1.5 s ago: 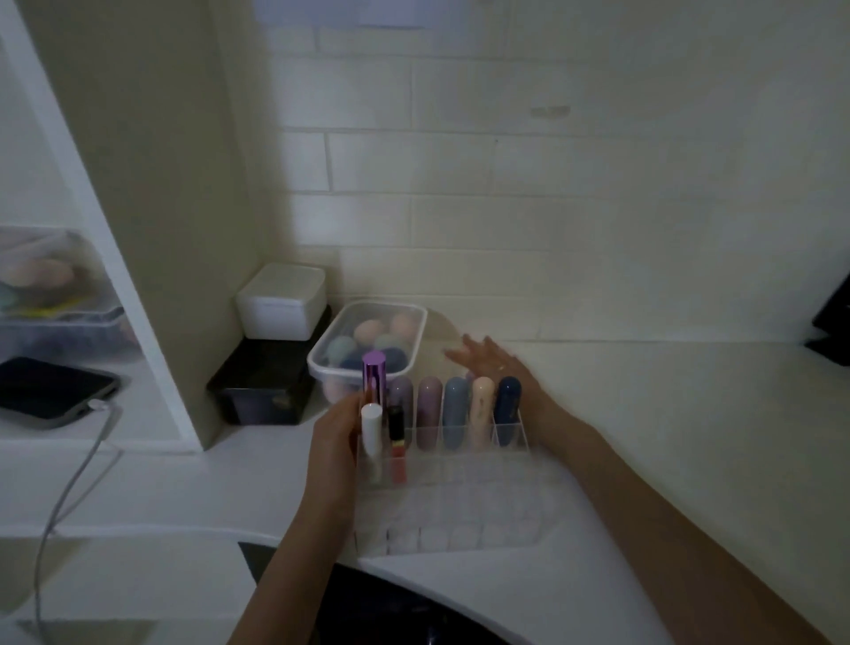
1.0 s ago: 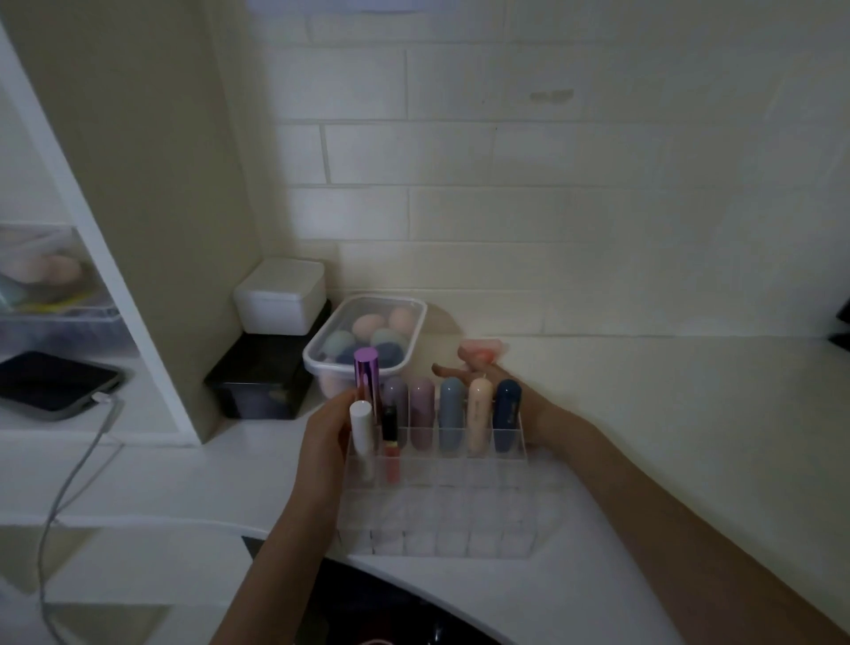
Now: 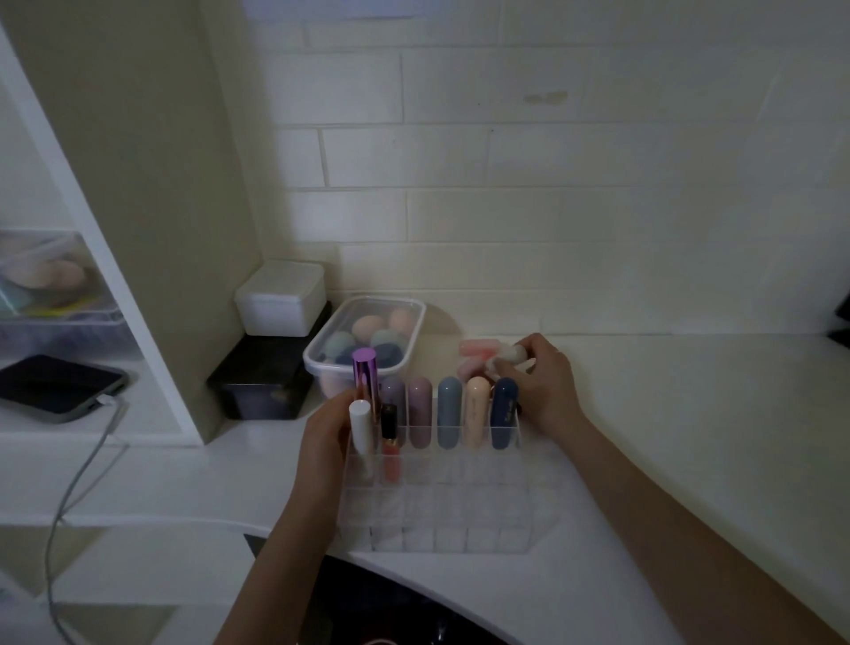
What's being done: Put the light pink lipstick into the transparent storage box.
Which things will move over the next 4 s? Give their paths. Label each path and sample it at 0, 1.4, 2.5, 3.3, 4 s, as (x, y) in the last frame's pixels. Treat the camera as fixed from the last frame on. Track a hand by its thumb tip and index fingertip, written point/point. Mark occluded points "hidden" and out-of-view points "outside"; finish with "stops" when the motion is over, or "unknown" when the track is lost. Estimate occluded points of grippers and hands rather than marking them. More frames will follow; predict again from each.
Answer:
dark red lipstick: hidden (442, 350) (419, 443) stops
left hand: (364, 387)/(384, 394) (367, 391)/(394, 406) (369, 388)/(396, 401) (368, 389)/(398, 405) (369, 386)/(400, 398)
right hand: (489, 360)/(510, 362) (437, 359)/(432, 335) (521, 284)/(500, 270) (529, 353)/(525, 335) (486, 383)/(488, 378)

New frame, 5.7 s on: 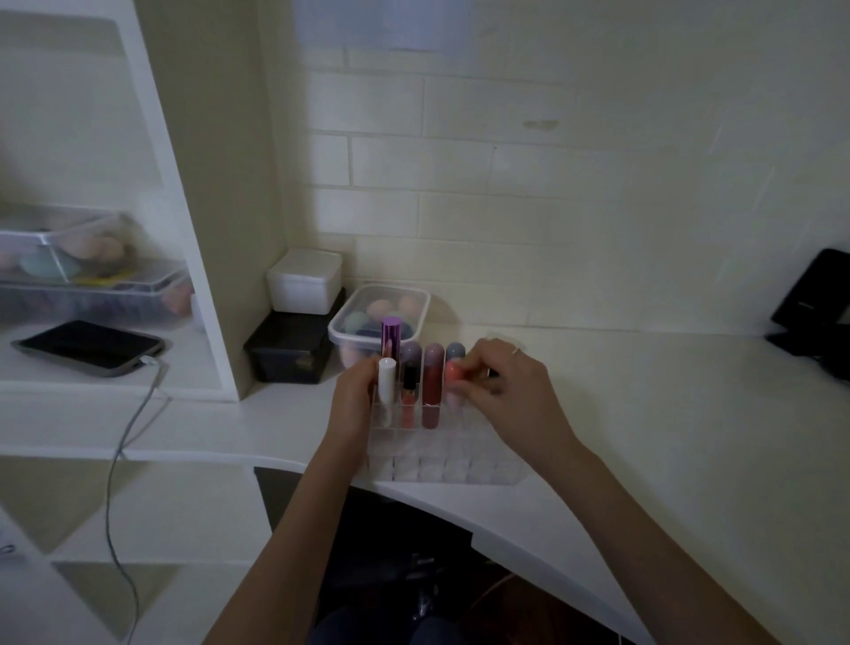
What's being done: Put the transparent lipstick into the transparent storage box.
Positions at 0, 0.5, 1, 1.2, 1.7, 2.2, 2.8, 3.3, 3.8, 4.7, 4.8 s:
coral pink lipstick: (454, 376) (456, 396) stops
light pink lipstick: hidden hidden hidden hidden (533, 351) (537, 343) (543, 333) (537, 336) (496, 355) (486, 369) (492, 366)
translucent whitish lipstick: (505, 340) (505, 340) (505, 340) (505, 340) (505, 340) (498, 341) (525, 329) (512, 338) (466, 371) (364, 385) (354, 389)
left hand: (387, 360)/(410, 367) (387, 359)/(408, 366) (392, 358)/(412, 368) (389, 360)/(415, 370) (390, 360)/(413, 368) (402, 359)/(415, 365) (388, 361)/(413, 368) (376, 348)/(372, 312) (482, 386)/(467, 320) (393, 379)/(348, 353) (382, 380)/(336, 358)
right hand: (450, 381)/(460, 377) (505, 361)/(484, 337) (484, 399)/(474, 396) (492, 383)/(485, 375) (514, 344)/(515, 341) (496, 347)/(496, 338) (520, 335)/(522, 313) (509, 327)/(513, 313) (467, 345)/(453, 337) (482, 358)/(481, 343) (483, 354)/(489, 335)

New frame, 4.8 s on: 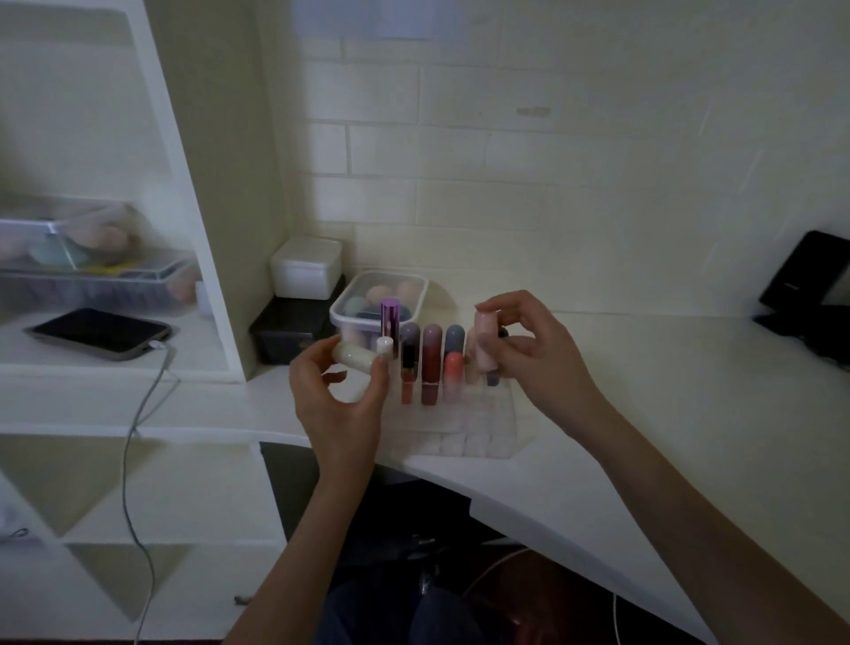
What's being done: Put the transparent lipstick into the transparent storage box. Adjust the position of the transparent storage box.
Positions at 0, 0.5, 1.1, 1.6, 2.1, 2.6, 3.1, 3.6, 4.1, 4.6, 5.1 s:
transparent lipstick storage box: (445, 415) (445, 415) (445, 415) (445, 415) (445, 415) (445, 415) (445, 416) (454, 410) (491, 343) (473, 298) (465, 297)
dark red lipstick: (430, 375) (430, 375) (430, 375) (430, 375) (430, 375) (430, 375) (430, 375) (442, 369) (488, 310) (466, 277) (455, 280)
coral pink lipstick: (453, 374) (453, 374) (453, 374) (453, 374) (453, 374) (453, 374) (453, 374) (464, 368) (505, 313) (479, 285) (469, 285)
light pink lipstick: (486, 340) (488, 357) (476, 370) (475, 373) (475, 377) (475, 380) (475, 380) (487, 376) (522, 320) (493, 289) (482, 290)
translucent whitish lipstick: (357, 358) (349, 358) (382, 376) (440, 378) (469, 366) (510, 363) (496, 376) (508, 378) (540, 323) (508, 290) (499, 284)
left hand: (382, 356)/(338, 336) (366, 354)/(336, 345) (412, 389)/(364, 357) (461, 397)/(419, 354) (458, 397)/(434, 383) (401, 405)/(376, 392) (405, 407)/(391, 399) (437, 432)/(419, 422) (473, 357)/(461, 339) (466, 333)/(476, 299) (464, 333)/(466, 296)
right hand: (477, 328)/(483, 311) (477, 366)/(491, 334) (464, 352)/(463, 351) (424, 385)/(435, 363) (469, 364)/(490, 349) (512, 366)/(530, 357) (492, 369)/(502, 371) (495, 404)/(487, 375) (543, 349)/(536, 354) (513, 309)/(508, 308) (496, 277)/(494, 263)

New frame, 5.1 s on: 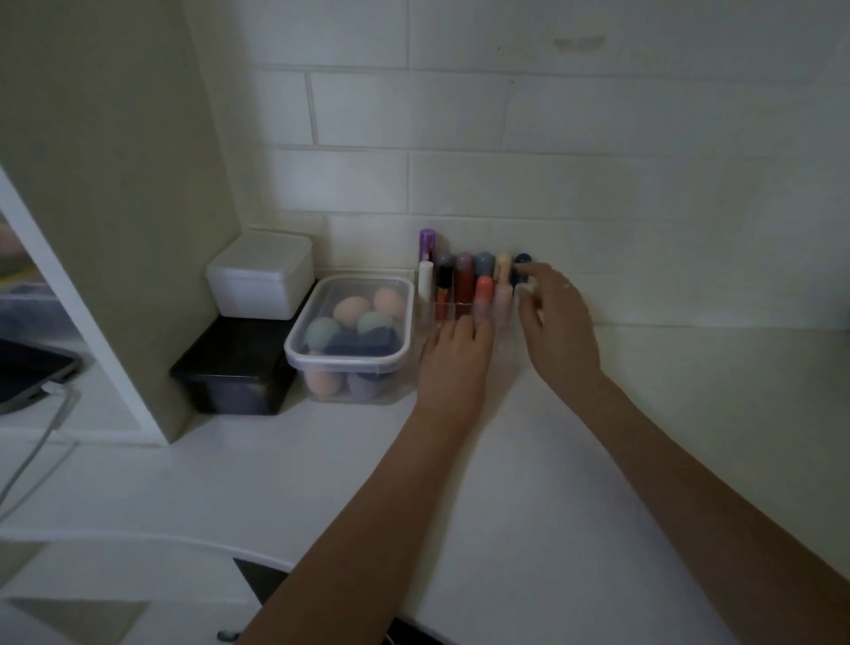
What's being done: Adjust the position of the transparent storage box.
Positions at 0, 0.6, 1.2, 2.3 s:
left hand: (474, 360)/(477, 310) (469, 355)/(473, 329) (467, 354)/(474, 323) (468, 355)/(476, 322)
right hand: (519, 288)/(516, 266) (421, 267)/(418, 253) (443, 277)/(442, 265) (479, 266)/(464, 255)

